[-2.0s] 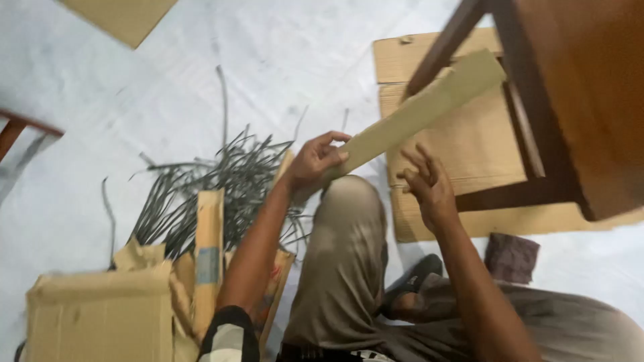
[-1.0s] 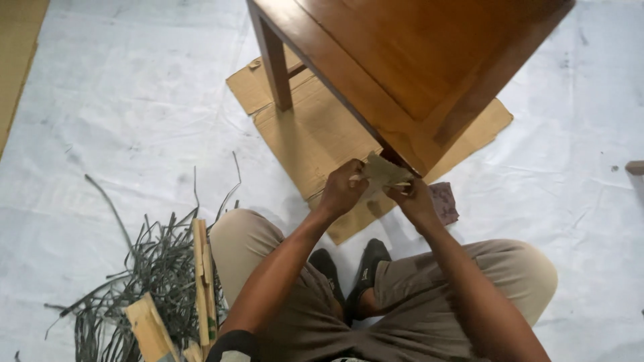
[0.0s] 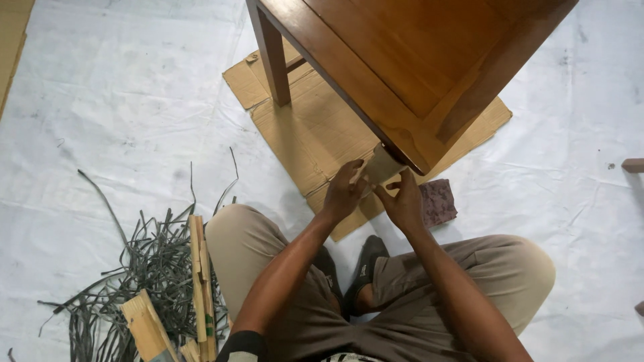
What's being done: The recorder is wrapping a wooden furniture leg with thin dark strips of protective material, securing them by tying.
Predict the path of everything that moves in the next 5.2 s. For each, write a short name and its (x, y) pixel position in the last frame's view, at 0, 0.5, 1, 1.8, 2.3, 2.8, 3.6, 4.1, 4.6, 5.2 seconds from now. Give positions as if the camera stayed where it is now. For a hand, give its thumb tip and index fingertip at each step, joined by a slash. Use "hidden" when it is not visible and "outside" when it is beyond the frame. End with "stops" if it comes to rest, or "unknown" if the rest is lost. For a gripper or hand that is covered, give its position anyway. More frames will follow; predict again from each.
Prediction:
thin dark tying strip: hidden hidden hidden (264, 175) (304, 179) (395, 199) (399, 216) (361, 146) (357, 155) (381, 173)
left hand: (366, 177)/(362, 163) (338, 191)/(333, 177) (269, 220)/(258, 211) (271, 189)/(266, 183) (317, 183)/(310, 177) (350, 176)/(348, 145) (391, 177)/(375, 149) (375, 146)/(372, 135) (358, 150)/(366, 148) (388, 177)/(386, 177)
right hand: (374, 184)/(400, 159) (367, 220)/(374, 213) (324, 250)/(331, 242) (320, 222)/(324, 216) (323, 201)/(320, 191) (411, 209)/(408, 202) (384, 178)/(397, 164) (384, 182)/(396, 160) (386, 175)/(410, 166) (403, 182)/(406, 179)

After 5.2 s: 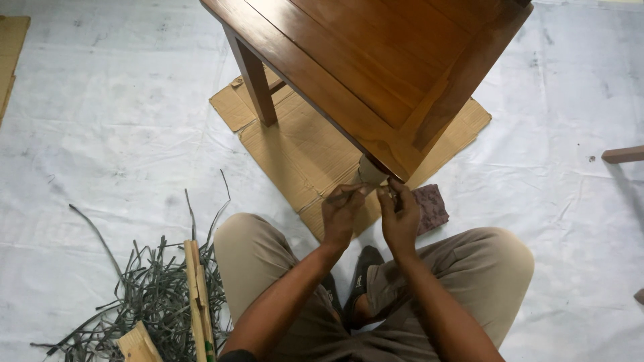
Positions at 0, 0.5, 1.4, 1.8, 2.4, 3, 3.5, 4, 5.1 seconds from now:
left hand: (369, 186)/(367, 186) (362, 197)/(362, 196) (363, 213)/(368, 207) (365, 214)/(373, 211) (357, 204)/(359, 200) (366, 192)/(369, 190) (367, 196)/(367, 191) (365, 204)/(361, 206) (344, 191)/(347, 190)
right hand: (383, 190)/(386, 187) (371, 201)/(370, 202) (370, 196)/(367, 198) (370, 196)/(374, 199) (373, 201)/(369, 196) (375, 197)/(375, 197) (372, 197)/(369, 194) (376, 203)/(373, 197) (388, 196)/(390, 195)

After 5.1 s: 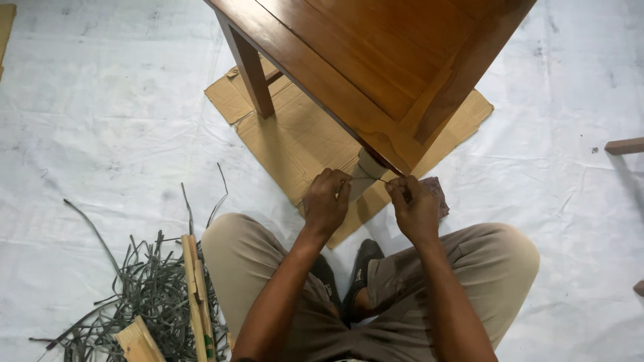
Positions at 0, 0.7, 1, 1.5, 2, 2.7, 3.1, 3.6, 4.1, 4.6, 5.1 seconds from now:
left hand: (346, 184)/(349, 183) (363, 204)/(365, 201) (359, 190)/(360, 194) (371, 190)/(371, 190) (370, 191)/(372, 192) (365, 198)/(364, 191) (365, 192)/(365, 189) (373, 182)/(372, 181) (375, 183)/(374, 180) (333, 192)/(336, 179) (266, 224)/(256, 216)
right hand: (390, 189)/(392, 188) (375, 198)/(366, 188) (371, 197)/(368, 193) (372, 200)/(370, 196) (378, 195)/(382, 196) (373, 202)/(369, 195) (375, 199)/(373, 193) (380, 204)/(380, 204) (375, 204)/(374, 207) (349, 206)/(350, 209) (303, 249)/(304, 243)

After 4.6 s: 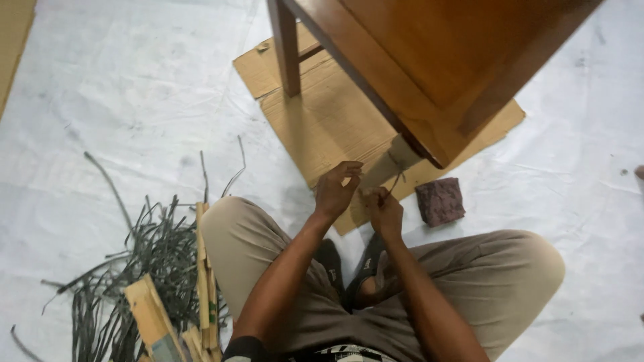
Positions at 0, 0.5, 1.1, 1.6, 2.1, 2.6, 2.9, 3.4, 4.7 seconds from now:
thin dark tying strip: hidden hidden (262, 212) (307, 186) (359, 179) (400, 201) (392, 204) (366, 155) (371, 192)
left hand: (356, 178)/(361, 166) (282, 204)/(273, 195) (267, 223)/(266, 222) (308, 182)/(304, 174) (337, 165)/(331, 159) (369, 157)/(376, 151) (377, 141)/(390, 133) (366, 160)/(367, 153) (378, 188)/(374, 185)
right hand: (369, 195)/(369, 198) (315, 233)/(317, 227) (309, 230)/(313, 226) (321, 191)/(308, 188) (380, 195)/(384, 201) (427, 165)/(426, 170) (414, 154)/(412, 150) (415, 168)/(412, 177) (376, 195)/(369, 194)

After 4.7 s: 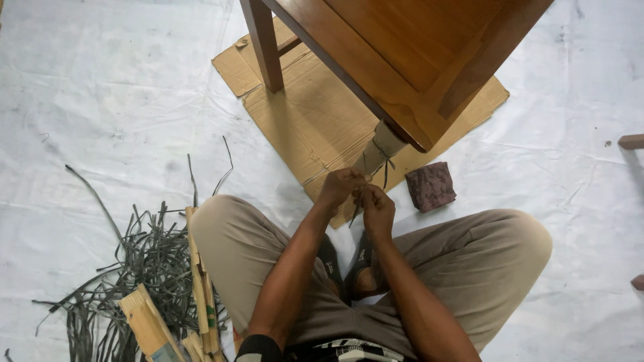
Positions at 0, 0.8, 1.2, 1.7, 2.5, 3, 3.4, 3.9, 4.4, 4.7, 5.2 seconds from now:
thin dark tying strip: (360, 186) (367, 174) (366, 170) (371, 171) (374, 171) (375, 170) (370, 165) (372, 173) (376, 169) stops
left hand: (367, 181)/(363, 179) (367, 184)/(367, 179) (367, 185)/(367, 178) (367, 181)/(369, 177) (374, 167)/(376, 166) (372, 171)/(372, 168) (374, 177)/(374, 168) (370, 187)/(365, 186) (360, 176)/(357, 178) (361, 167)/(356, 172) (360, 177)/(368, 173)
right hand: (365, 188)/(358, 188) (368, 178)/(371, 173) (372, 172)/(375, 177) (378, 178)/(375, 176) (379, 175)/(383, 172) (378, 177)/(377, 172) (378, 179)/(375, 175) (383, 181)/(380, 177) (396, 173)/(395, 175) (398, 174)/(398, 178) (387, 187)/(382, 183)

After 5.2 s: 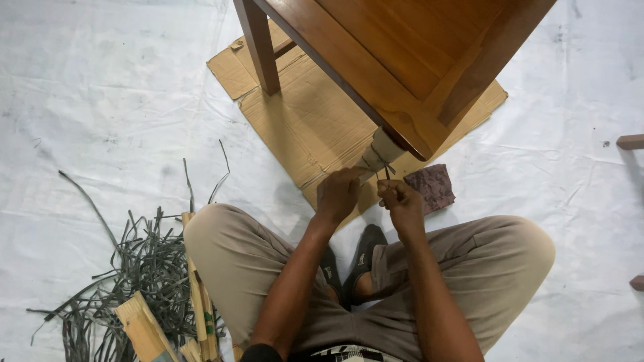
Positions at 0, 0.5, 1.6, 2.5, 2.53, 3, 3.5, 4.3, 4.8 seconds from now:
left hand: (357, 179)/(364, 175) (364, 187)/(366, 186) (370, 172)/(367, 175) (368, 178)/(365, 174) (368, 178)/(365, 173) (368, 171)/(367, 166) (372, 170)/(371, 165) (365, 171)/(371, 164) (362, 178)/(368, 169)
right hand: (384, 189)/(379, 185) (372, 183)/(370, 175) (373, 182)/(375, 181) (367, 184)/(366, 177) (366, 184)/(366, 177) (372, 184)/(373, 182) (370, 184)/(369, 190) (367, 190)/(368, 185) (363, 195)/(362, 192)

